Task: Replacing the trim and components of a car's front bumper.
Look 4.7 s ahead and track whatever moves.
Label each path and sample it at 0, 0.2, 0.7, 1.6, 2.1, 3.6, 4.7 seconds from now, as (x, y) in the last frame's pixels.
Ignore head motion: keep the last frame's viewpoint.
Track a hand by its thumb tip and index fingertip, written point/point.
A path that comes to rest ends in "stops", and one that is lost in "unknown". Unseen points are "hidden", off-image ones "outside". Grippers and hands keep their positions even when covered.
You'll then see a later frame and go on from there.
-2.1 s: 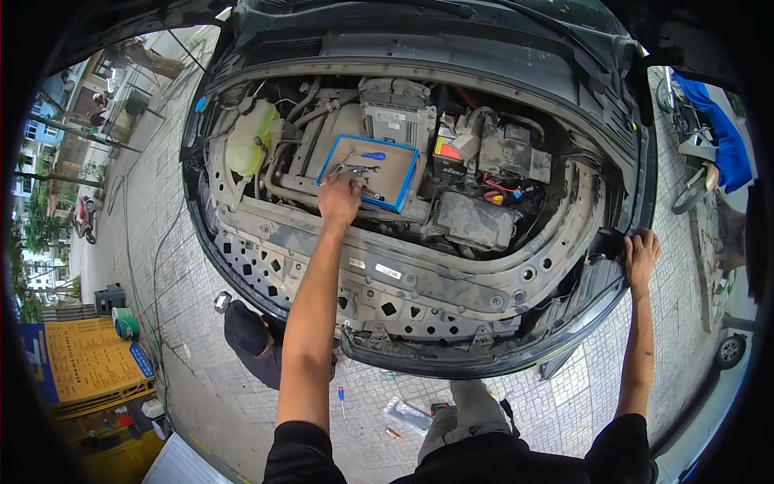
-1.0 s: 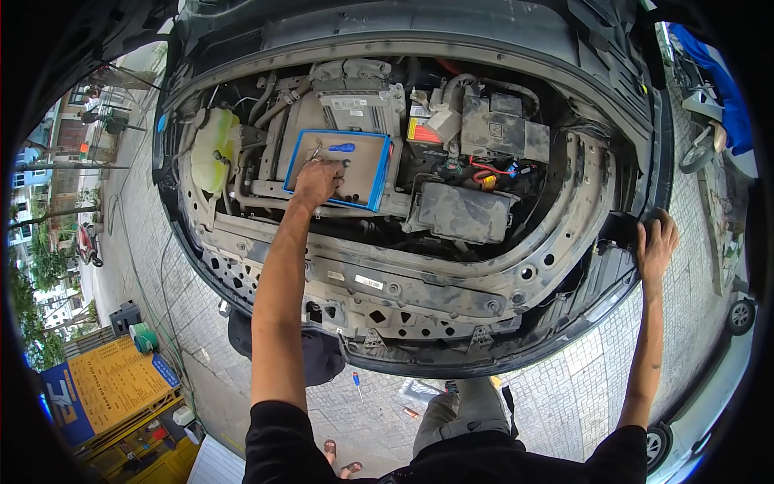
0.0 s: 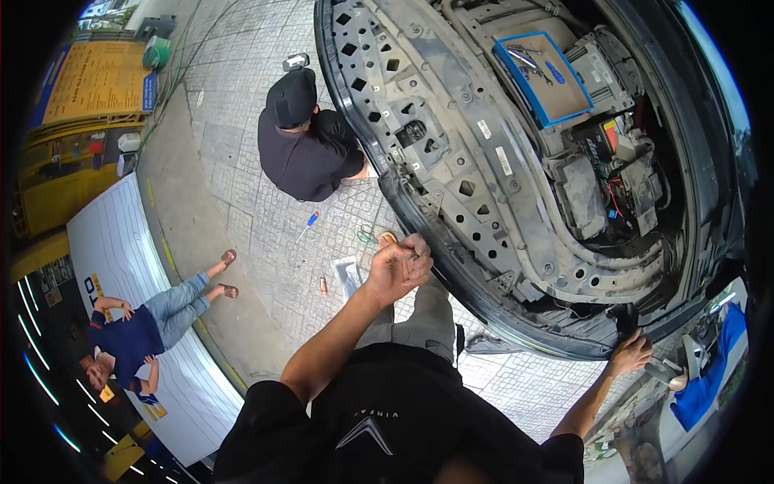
long blue-handled screwdriver: (308, 225) (308, 225) (308, 225) (309, 230) (308, 237) (496, 378) (555, 328)
small metal screws: (414, 253) (383, 277) (319, 282) hidden hidden (485, 279) (493, 265)
left hand: (402, 251)/(410, 252) (378, 270)/(386, 269) (308, 275)/(314, 278) (298, 243)/(303, 240) (291, 254)/(296, 251) (492, 264)/(493, 268) (496, 261)/(491, 267)
right hand: (638, 329)/(641, 339) (643, 325)/(645, 331) (644, 291)/(651, 300) (327, 226)/(321, 219) (325, 241)/(329, 235) (482, 391)/(497, 391) (536, 335)/(552, 317)

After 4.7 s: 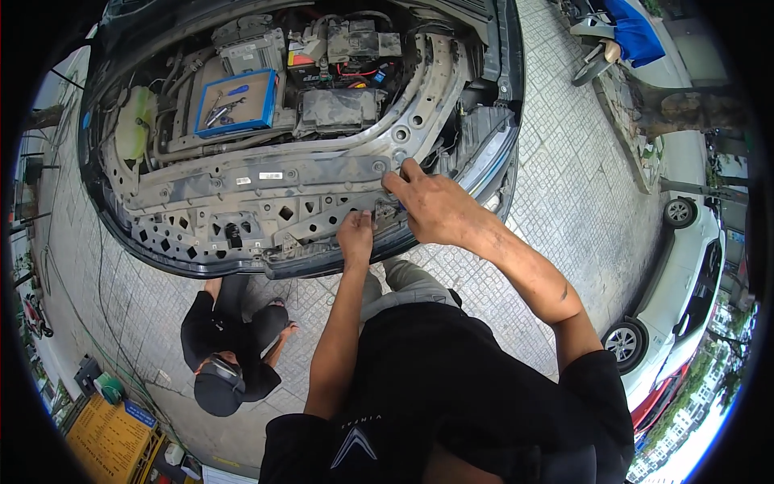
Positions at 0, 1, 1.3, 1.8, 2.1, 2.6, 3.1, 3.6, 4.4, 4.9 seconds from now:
long blue-handled screwdriver: (394, 194) (313, 259) (297, 271) (322, 256) (314, 264) (303, 271) (323, 257) (347, 260) (354, 295) (298, 292)
small metal screws: (369, 215) hidden hidden hidden hidden hidden hidden hidden (294, 273) (273, 261)
left hand: (365, 212)/(371, 218) (433, 211)/(422, 186) (439, 212)/(429, 196) (440, 206)/(425, 188) (438, 203)/(424, 183) (327, 254)/(329, 246) (269, 262)/(275, 256) (287, 267)/(286, 257) (285, 275)/(297, 266) (257, 257)/(277, 260)
right hand: (416, 208)/(402, 187) (421, 214)/(431, 196) (406, 229)/(425, 205) (438, 209)/(439, 186) (433, 200)/(441, 172) (417, 218)/(427, 196) (406, 192)/(428, 189) (402, 198)/(410, 180) (407, 273)/(400, 255) (367, 287)/(366, 264)

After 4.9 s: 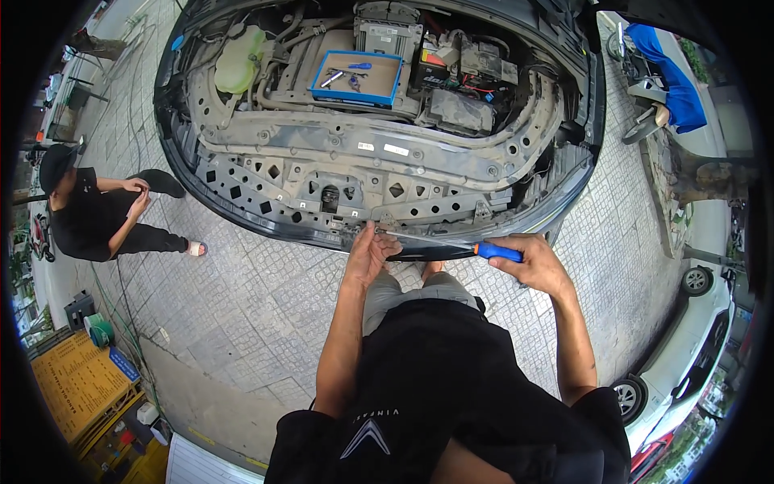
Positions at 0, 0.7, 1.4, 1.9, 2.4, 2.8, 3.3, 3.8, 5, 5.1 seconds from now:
long blue-handled screwdriver: (460, 246) (425, 243) (411, 235) (397, 221) (397, 225) (393, 223) (405, 216) (401, 209) stops
small metal screws: (377, 230) (397, 222) hidden hidden hidden hidden hidden hidden hidden hidden
left hand: (361, 222)/(381, 230) (397, 215)/(402, 220) (391, 225)/(397, 221) (398, 220)/(409, 220) (404, 205)/(425, 217) (412, 209)/(428, 216) (410, 205)/(430, 212) (401, 207)/(419, 215) (358, 82)/(368, 76) (361, 79)/(370, 74)
right hand: (492, 263)/(490, 245) (439, 266)/(450, 253) (419, 250)/(428, 239) (405, 232)/(410, 225) (408, 241)/(419, 224) (394, 239)/(407, 215) (417, 225)/(430, 202) (393, 213)/(415, 200) (395, 229)/(407, 216) (397, 228)/(409, 216)

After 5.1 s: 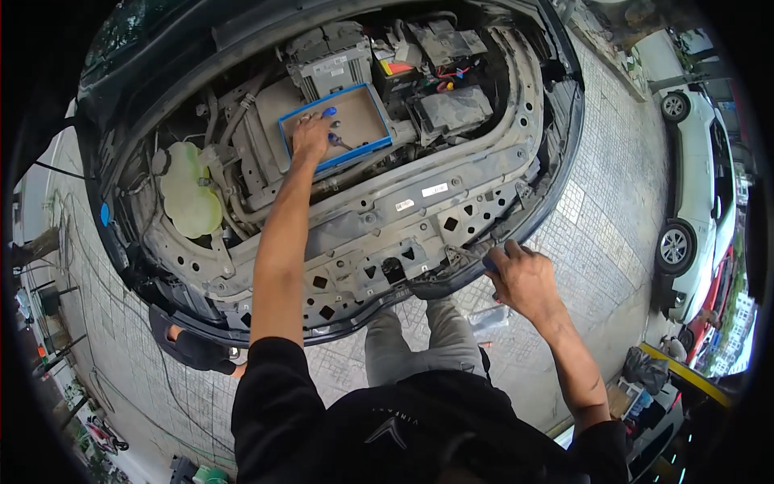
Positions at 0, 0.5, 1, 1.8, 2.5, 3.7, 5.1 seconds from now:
long blue-handled screwdriver: (486, 260) (514, 314) (471, 342) (465, 354) (420, 316) (418, 299) (417, 286)
single small metal screw: hidden (303, 174) (388, 319) (395, 316) (399, 279) hidden hidden
left hand: (328, 129)/(332, 118) (313, 178)/(312, 169) (376, 322)/(382, 317) (388, 313)/(391, 312) (394, 274)/(395, 274) (413, 284)/(426, 291) (411, 276)/(416, 290)
right hand: (494, 274)/(500, 258) (538, 335)/(549, 319) (503, 356)/(504, 346) (484, 370)/(492, 359) (418, 331)/(432, 327) (423, 312)/(437, 303) (407, 297)/(424, 291)

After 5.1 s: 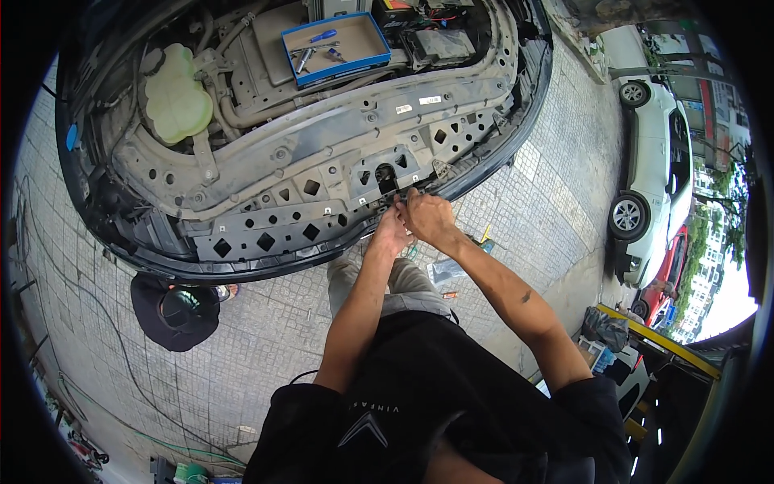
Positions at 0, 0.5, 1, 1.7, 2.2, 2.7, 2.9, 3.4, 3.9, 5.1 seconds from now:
long blue-handled screwdriver: (404, 203) (401, 200) (395, 204) (462, 244) (502, 258) (502, 208) (502, 208) (502, 208) (502, 208) hidden
long curved headlight assembly: (522, 147) (522, 147) (522, 147) (522, 147) (522, 147) (522, 147) (522, 147) (533, 103) (556, 89) (618, 276)
left hand: (396, 196)/(402, 209) (370, 202)/(383, 204) (335, 215)/(346, 219) (333, 179)/(335, 186) (515, 101)/(501, 92) (529, 99)/(529, 77) (527, 96)/(534, 76) (532, 100)/(539, 85) (530, 108)/(539, 92) (626, 272)/(649, 225)
right hand: (399, 207)/(415, 203) (403, 202)/(408, 206) (397, 210)/(399, 206) (477, 255)/(480, 254) (504, 250)/(502, 257) (480, 223)/(483, 231) (500, 170)/(508, 172) (495, 127)/(504, 127) (512, 127)/(520, 126) (629, 264)/(630, 209)

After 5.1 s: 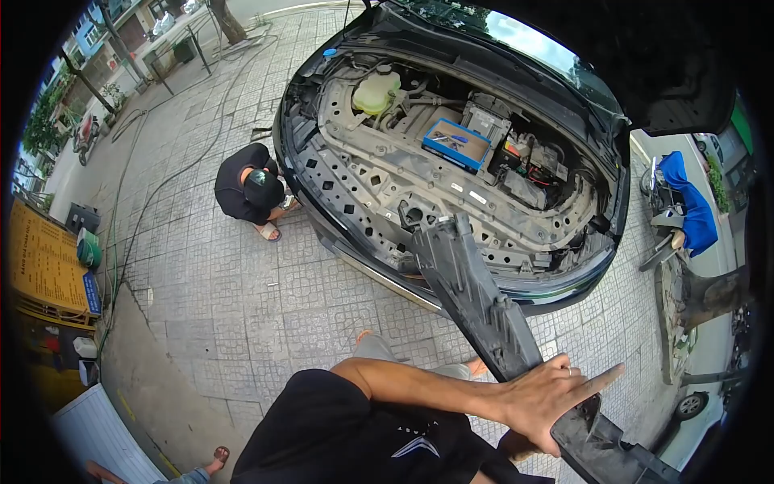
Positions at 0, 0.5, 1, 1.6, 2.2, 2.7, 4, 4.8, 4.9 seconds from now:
long curved headlight assembly: (522, 363) (325, 248) (240, 172) (222, 161) (227, 137) (242, 130) (251, 129) (267, 144) (273, 151)
grey wiring connector: hidden hidden hidden (271, 94) (309, 105) (272, 81) (277, 88) hidden hidden
left hand: (552, 443)/(612, 352) (350, 289)/(300, 192) (216, 171)/(245, 178) (218, 167)/(240, 179) (216, 153)/(237, 168) (231, 147)/(251, 162) (243, 147)/(262, 161) (265, 147)/(281, 161) (274, 150)/(287, 166)
right hand: (563, 436)/(605, 386) (426, 321)/(474, 269) (279, 215)/(304, 205) (283, 111)/(286, 115) (312, 111)/(315, 119) (282, 88)/(281, 86) (284, 90)/(285, 95) (269, 195)/(299, 195) (267, 203)/(305, 203)

